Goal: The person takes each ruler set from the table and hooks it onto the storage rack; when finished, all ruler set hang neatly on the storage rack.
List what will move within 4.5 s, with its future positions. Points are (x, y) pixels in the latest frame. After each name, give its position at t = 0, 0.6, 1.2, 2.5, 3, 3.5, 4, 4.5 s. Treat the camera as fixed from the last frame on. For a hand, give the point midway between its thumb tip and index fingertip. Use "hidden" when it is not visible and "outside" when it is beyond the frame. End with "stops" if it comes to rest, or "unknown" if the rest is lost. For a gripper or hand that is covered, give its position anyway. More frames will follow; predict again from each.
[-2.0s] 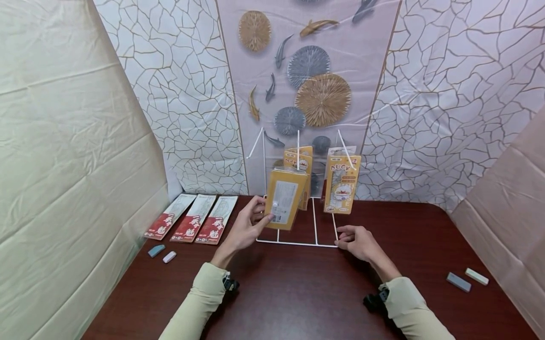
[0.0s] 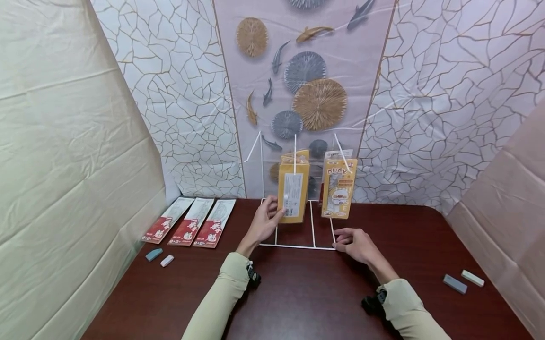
red and white ruler set pack: (215, 223) (215, 223) (217, 222) (237, 206) (243, 197) stops
left hand: (290, 206) (261, 215) (226, 223) (241, 205) (246, 197) stops

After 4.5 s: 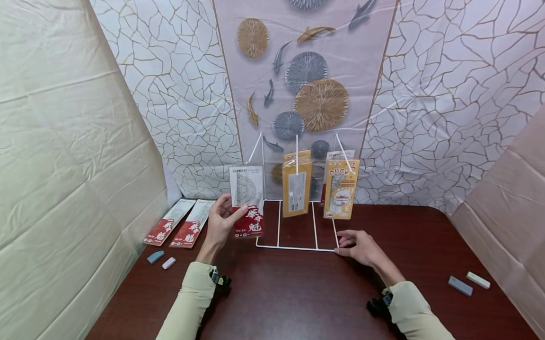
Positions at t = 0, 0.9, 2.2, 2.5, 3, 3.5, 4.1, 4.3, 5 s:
red and white ruler set pack: (247, 201) (251, 193) (270, 178) stops
red and white ruler set pack: (192, 223) (192, 223) (192, 223) (192, 223) (197, 221) (197, 222) (207, 222) (208, 220) (227, 208)
left hand: (249, 201) (253, 192) (253, 189) (230, 196) (206, 213) (204, 221) (209, 218) (209, 217) (228, 205)

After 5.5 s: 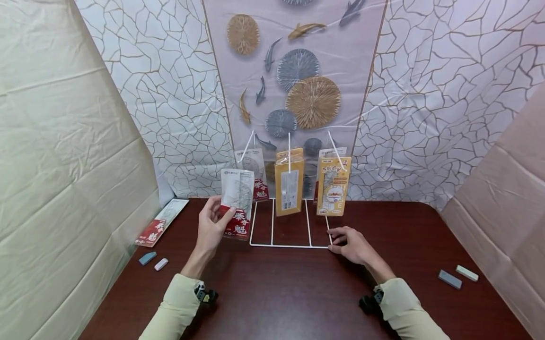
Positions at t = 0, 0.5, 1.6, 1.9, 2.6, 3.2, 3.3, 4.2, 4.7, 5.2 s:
red and white ruler set pack: (236, 204) (236, 203) (247, 189) (248, 187) (256, 182) stops
red and white ruler set pack: (163, 222) (163, 222) (163, 222) (163, 222) (163, 222) (165, 218) (165, 219) (170, 216) (175, 202) (188, 193)
left hand: (238, 202) (239, 200) (248, 188) (249, 187) (227, 198) (169, 213) (168, 217) (166, 215) (170, 204) (182, 198)

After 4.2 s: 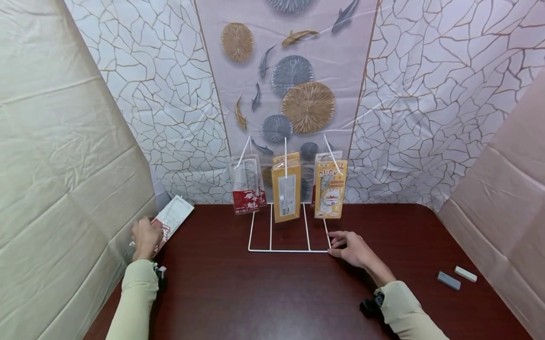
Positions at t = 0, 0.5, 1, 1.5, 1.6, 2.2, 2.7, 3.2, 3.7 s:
red and white ruler set pack: (168, 222) (172, 208) (185, 199) (210, 204) (216, 204) (233, 205) (231, 205) (237, 201) (240, 199)
left hand: (164, 221) (168, 210) (180, 204) (205, 208) (211, 209) (227, 209) (227, 209) (233, 204) (236, 204)

